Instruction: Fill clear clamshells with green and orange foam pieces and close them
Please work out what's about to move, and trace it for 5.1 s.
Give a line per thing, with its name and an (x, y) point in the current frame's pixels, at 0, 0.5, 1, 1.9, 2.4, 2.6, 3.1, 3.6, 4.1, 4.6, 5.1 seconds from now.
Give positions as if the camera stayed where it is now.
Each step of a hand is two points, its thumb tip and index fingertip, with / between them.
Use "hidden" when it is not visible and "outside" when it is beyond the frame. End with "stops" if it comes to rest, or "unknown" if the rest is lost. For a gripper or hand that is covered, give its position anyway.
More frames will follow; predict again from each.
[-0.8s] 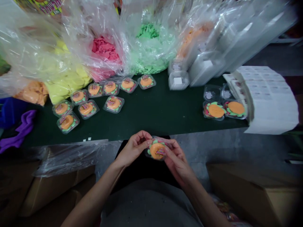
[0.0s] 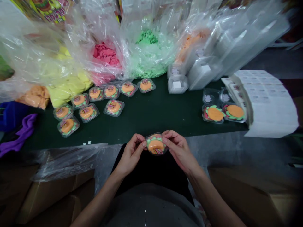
clear clamshell with foam burger: (156, 144) (156, 144) (156, 151) (150, 148) (150, 134) (151, 135) (153, 138) (149, 150) (151, 140) (150, 133) (149, 121)
left hand: (147, 141)/(145, 143) (147, 139)/(144, 142) (151, 144)/(148, 147) (150, 137)/(147, 140) (144, 129)/(142, 130) (146, 131)/(143, 133) (148, 133)/(144, 135) (147, 142)/(147, 143) (148, 134)/(148, 135) (146, 126)/(145, 128) (144, 115)/(142, 117)
right hand: (163, 138)/(166, 139) (162, 135)/(166, 138) (157, 140)/(162, 143) (147, 136)/(151, 138) (151, 122)/(155, 124) (152, 124)/(156, 125) (154, 127)/(157, 128) (147, 145)/(152, 145) (149, 136)/(153, 138) (145, 127)/(151, 128) (149, 113)/(149, 110)

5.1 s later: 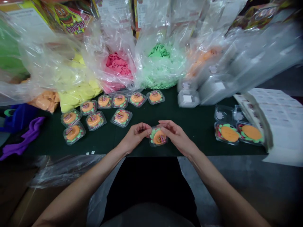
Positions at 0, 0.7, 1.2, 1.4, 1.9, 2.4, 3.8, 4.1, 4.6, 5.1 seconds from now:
clear clamshell with foam burger: (159, 136) (167, 145) (155, 140) (152, 139) (162, 157) (160, 206) (160, 143) (159, 143) (157, 134) (167, 110)
left hand: (154, 130)/(151, 131) (162, 157)/(161, 151) (145, 139)/(146, 138) (142, 138)/(142, 138) (156, 153)/(154, 152) (158, 195)/(157, 195) (154, 136)/(155, 138) (154, 137)/(153, 139) (148, 129)/(147, 127) (141, 132)/(141, 132)
right hand: (160, 129)/(158, 124) (171, 157)/(165, 135) (164, 151)/(161, 138) (162, 159)/(161, 138) (168, 160)/(169, 151) (160, 198)/(160, 197) (157, 136)/(159, 139) (158, 136)/(158, 137) (159, 132)/(159, 120) (166, 116)/(169, 106)

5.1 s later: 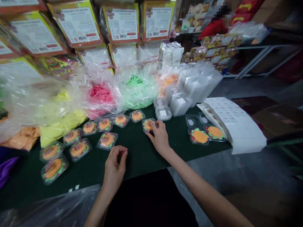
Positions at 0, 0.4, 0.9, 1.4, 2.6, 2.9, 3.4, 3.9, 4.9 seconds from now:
clear clamshell with foam burger: (149, 125) (148, 117) stops
clear clamshell with foam burger: (199, 136) (199, 136) (199, 135) (193, 135) (155, 151) stops
left hand: (126, 151)/(126, 151) (135, 151)/(135, 149) (191, 121)/(187, 117) (179, 126)/(181, 125) (151, 138)/(147, 135) (150, 138)/(147, 136) (149, 128)/(151, 124) (152, 152)/(159, 150) (150, 170)/(159, 163)
right hand: (148, 132)/(148, 122) (148, 125)/(149, 117) (211, 143)/(211, 139) (198, 144)/(202, 136) (163, 163)/(161, 148) (163, 163)/(163, 144) (161, 162)/(165, 147) (160, 162)/(159, 149) (172, 160)/(169, 148)

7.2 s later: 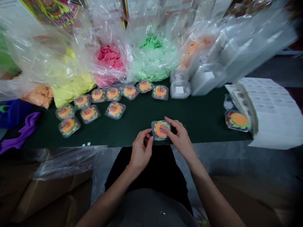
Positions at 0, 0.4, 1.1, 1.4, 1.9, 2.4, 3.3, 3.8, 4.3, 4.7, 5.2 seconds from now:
clear clamshell with foam burger: (161, 130) (160, 130) (161, 135) (161, 144) (157, 155) (150, 168) (150, 171) (149, 170) (153, 165) stops
left hand: (152, 137)/(152, 131) (153, 136)/(153, 130) (158, 142)/(155, 133) (157, 149)/(153, 141) (147, 148)/(143, 159) (146, 156)/(137, 165) (146, 159)/(139, 169) (147, 158)/(139, 167) (147, 155)/(144, 158) (147, 158)/(151, 157) (145, 154)/(149, 152)
right hand: (163, 126)/(163, 118) (161, 126)/(163, 116) (161, 133)/(163, 125) (163, 143)/(163, 139) (155, 157)/(159, 149) (155, 158)/(159, 159) (158, 161)/(161, 163) (157, 161)/(159, 163) (151, 170)/(151, 153) (150, 173)/(150, 156) (151, 167)/(149, 156)

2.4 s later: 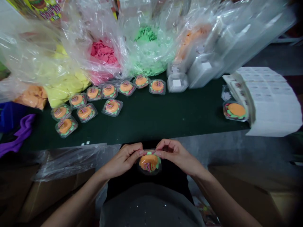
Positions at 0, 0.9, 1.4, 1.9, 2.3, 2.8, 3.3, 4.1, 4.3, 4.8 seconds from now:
clear clamshell with foam burger: (150, 162) (150, 165) (149, 165) (153, 159) (151, 161) (151, 160) (149, 155) (147, 143) (147, 144) (147, 146)
left hand: (145, 151)/(137, 161) (145, 154)/(139, 164) (147, 153)/(139, 162) (147, 150)/(143, 153) (146, 153)/(150, 152) (145, 149)/(149, 147) (143, 145)/(138, 154) (147, 131)/(139, 138) stops
right hand: (155, 152)/(158, 153) (157, 155)/(161, 156) (156, 155)/(159, 157) (151, 165)/(150, 148) (150, 167)/(149, 150) (151, 162)/(149, 151) (153, 151)/(150, 145) (154, 135)/(156, 135) (157, 139)/(158, 139) (156, 142)/(158, 141)

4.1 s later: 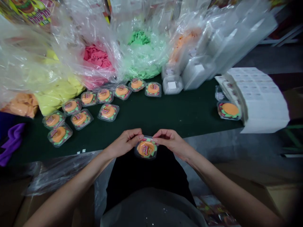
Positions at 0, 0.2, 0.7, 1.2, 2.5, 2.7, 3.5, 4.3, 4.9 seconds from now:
clear clamshell with foam burger: (146, 148) (146, 149) (146, 151) (148, 150) (153, 151) (152, 146) (157, 142) (155, 142) (152, 138)
left hand: (145, 136)/(138, 143) (145, 136)/(137, 144) (146, 138)/(137, 144) (150, 137)/(140, 142) (150, 140)/(141, 149) (146, 134)/(142, 144) (146, 143)/(145, 153) (145, 144)/(145, 153) (143, 135)/(141, 144)
right hand: (153, 139)/(154, 139) (156, 144)/(157, 142) (155, 147)/(156, 145) (154, 142)/(159, 145) (151, 150)/(149, 142) (151, 142)/(150, 137) (156, 140)/(156, 134) (157, 139)/(157, 134) (155, 135)/(153, 133)

